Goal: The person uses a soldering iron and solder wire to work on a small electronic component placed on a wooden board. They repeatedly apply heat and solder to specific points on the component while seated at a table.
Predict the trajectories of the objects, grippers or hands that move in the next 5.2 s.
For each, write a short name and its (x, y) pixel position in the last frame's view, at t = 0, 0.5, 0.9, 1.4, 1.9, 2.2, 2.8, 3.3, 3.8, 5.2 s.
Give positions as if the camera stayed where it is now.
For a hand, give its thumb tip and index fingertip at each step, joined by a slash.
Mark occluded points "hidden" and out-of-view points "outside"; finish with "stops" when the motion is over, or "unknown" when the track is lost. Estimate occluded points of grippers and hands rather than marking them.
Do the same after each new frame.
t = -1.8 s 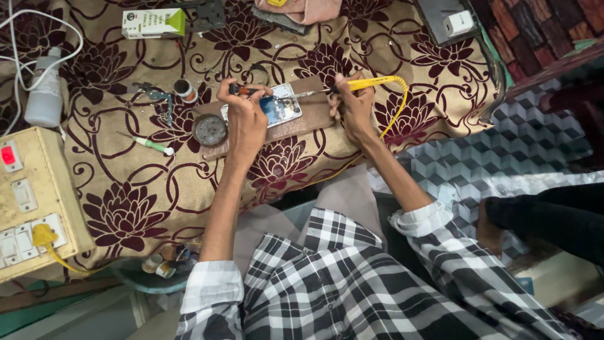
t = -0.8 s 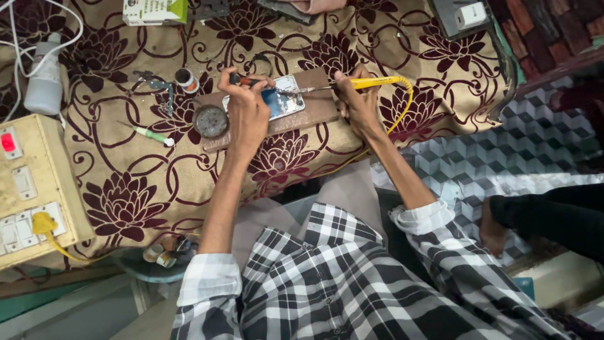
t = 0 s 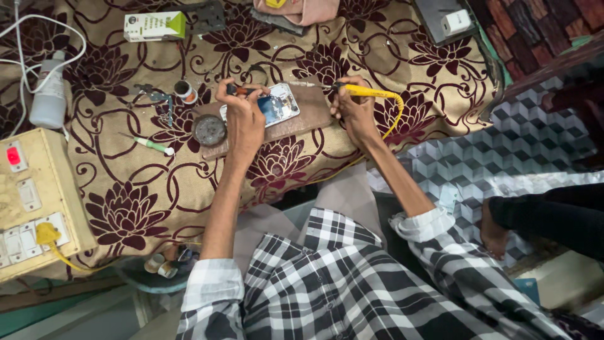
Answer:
yellow soldering iron: (350, 90) (353, 88) (354, 88) (369, 86) (366, 93) (361, 90) (349, 92) (345, 93) stops
left hand: (250, 93)/(237, 82) (246, 89)/(234, 83) (252, 90)/(238, 85) (240, 93)/(240, 84) (245, 76)/(240, 66) (247, 82)/(239, 72) (243, 86)/(236, 79) (245, 96)/(237, 81) stops
right hand: (341, 88)/(338, 85) (356, 82)/(346, 88) (347, 81)/(341, 84) (368, 81)/(366, 79) (359, 82)/(356, 97) (356, 82)/(355, 92) (338, 83)/(331, 93) (335, 86)/(339, 98) (338, 89)/(335, 100) (334, 88)/(334, 99)

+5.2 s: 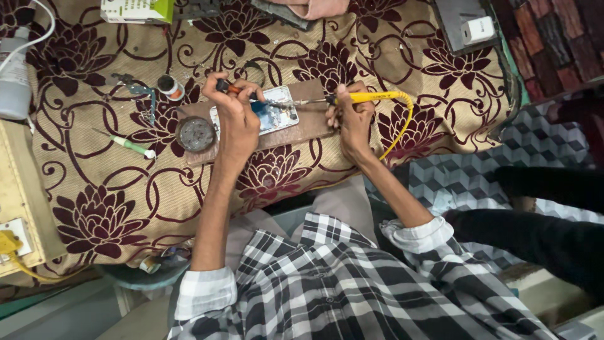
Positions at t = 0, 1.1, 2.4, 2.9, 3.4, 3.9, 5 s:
yellow soldering iron: (351, 98) (352, 98) (353, 99) (355, 99) (364, 100) (369, 102) (366, 98)
black and orange screwdriver: (234, 90) (235, 92) (236, 90) (236, 93) (241, 92) (251, 90) (220, 138)
left hand: (241, 94)/(233, 77) (242, 90)/(235, 79) (242, 99)/(235, 77) (244, 93)/(232, 79) (251, 96)/(239, 85) (258, 92)/(246, 80) (230, 134)/(219, 131)
right hand: (342, 89)/(341, 100) (345, 91)/(342, 100) (346, 88)/(343, 99) (345, 90)/(344, 99) (353, 92)/(351, 104) (358, 90)/(357, 103) (365, 90)/(361, 93)

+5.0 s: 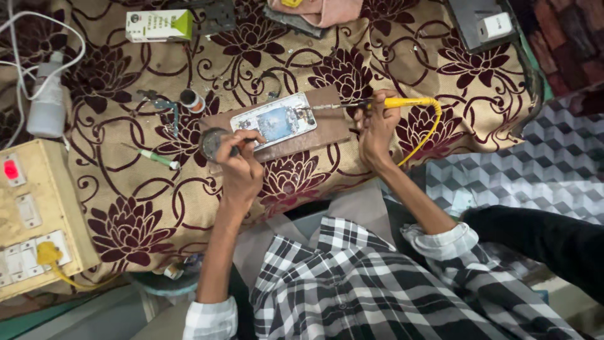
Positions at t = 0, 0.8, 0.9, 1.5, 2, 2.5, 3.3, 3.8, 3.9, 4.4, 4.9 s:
yellow soldering iron: (383, 102) (364, 107) (363, 109) (362, 107) (362, 107) (361, 105) (373, 101) (375, 102) (376, 102) (375, 102) (366, 104)
black and orange screwdriver: (240, 146) (255, 163) (250, 164) (238, 155) (234, 155) (250, 138) (220, 155) (234, 129) (228, 129) (229, 134) (235, 150)
left hand: (250, 141)/(240, 140) (258, 154)/(259, 142) (256, 151)/(252, 141) (248, 146)/(237, 139) (247, 144)/(243, 138) (254, 132)/(250, 115) (228, 144)/(237, 142) (230, 127)/(224, 114) (225, 129)/(215, 117) (238, 131)/(225, 111) (237, 142)/(230, 125)
right hand: (383, 94)/(378, 97) (356, 101)/(356, 108) (354, 103)/(355, 109) (354, 101)/(354, 107) (355, 100)/(356, 107) (352, 98)/(355, 105) (368, 92)/(362, 105) (369, 94)/(367, 102) (370, 93)/(368, 102) (370, 93)/(368, 101) (357, 96)/(357, 104)

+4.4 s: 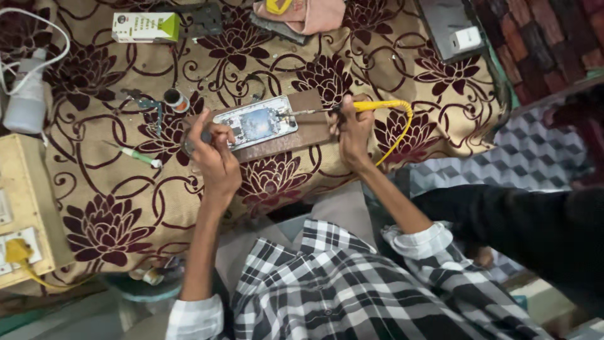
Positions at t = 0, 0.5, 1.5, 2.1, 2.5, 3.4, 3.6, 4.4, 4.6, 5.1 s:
black and orange screwdriver: (212, 137) (218, 153) (238, 163) (227, 159) (223, 159) (217, 158) (217, 159) (222, 156) (217, 156) (210, 155)
left hand: (221, 134)/(208, 114) (221, 145)/(213, 128) (243, 158)/(246, 143) (232, 154)/(228, 146) (229, 153)/(227, 148) (223, 150)/(223, 152) (223, 153)/(224, 153) (227, 150)/(228, 150) (221, 151)/(224, 148) (214, 155)/(215, 149)
right hand: (349, 98)/(348, 106) (338, 101)/(338, 109) stops

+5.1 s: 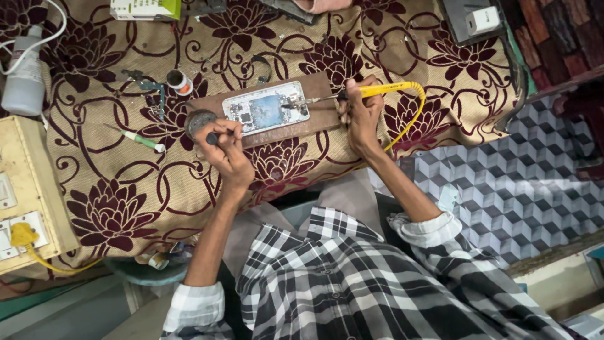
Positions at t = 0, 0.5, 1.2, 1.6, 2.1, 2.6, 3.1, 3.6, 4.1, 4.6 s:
yellow soldering iron: (361, 91) (362, 92) (361, 93) (359, 93) (373, 87) (370, 85) (366, 86) (362, 85) (360, 86) (355, 87)
black and orange screwdriver: (218, 137) (214, 137) (216, 136) (222, 139) (233, 95) (243, 66) (246, 67) (248, 69) (250, 71) (253, 73)
left hand: (222, 137)/(223, 131) (216, 135)/(219, 129) (216, 133)/(220, 129) (227, 134)/(229, 133) (238, 90)/(242, 88) (244, 62)/(250, 58) (249, 64)/(255, 65) (249, 64)/(254, 65) (250, 69)/(257, 66) (257, 69)/(261, 72)
right hand: (351, 82)/(355, 93) (352, 82)/(353, 93) (349, 84)/(353, 95) (349, 84)/(353, 96) (368, 76)/(366, 87) (364, 75)/(365, 88) (357, 77)/(356, 89) (355, 75)/(354, 87) (349, 77)/(352, 86) (345, 82)/(355, 86)

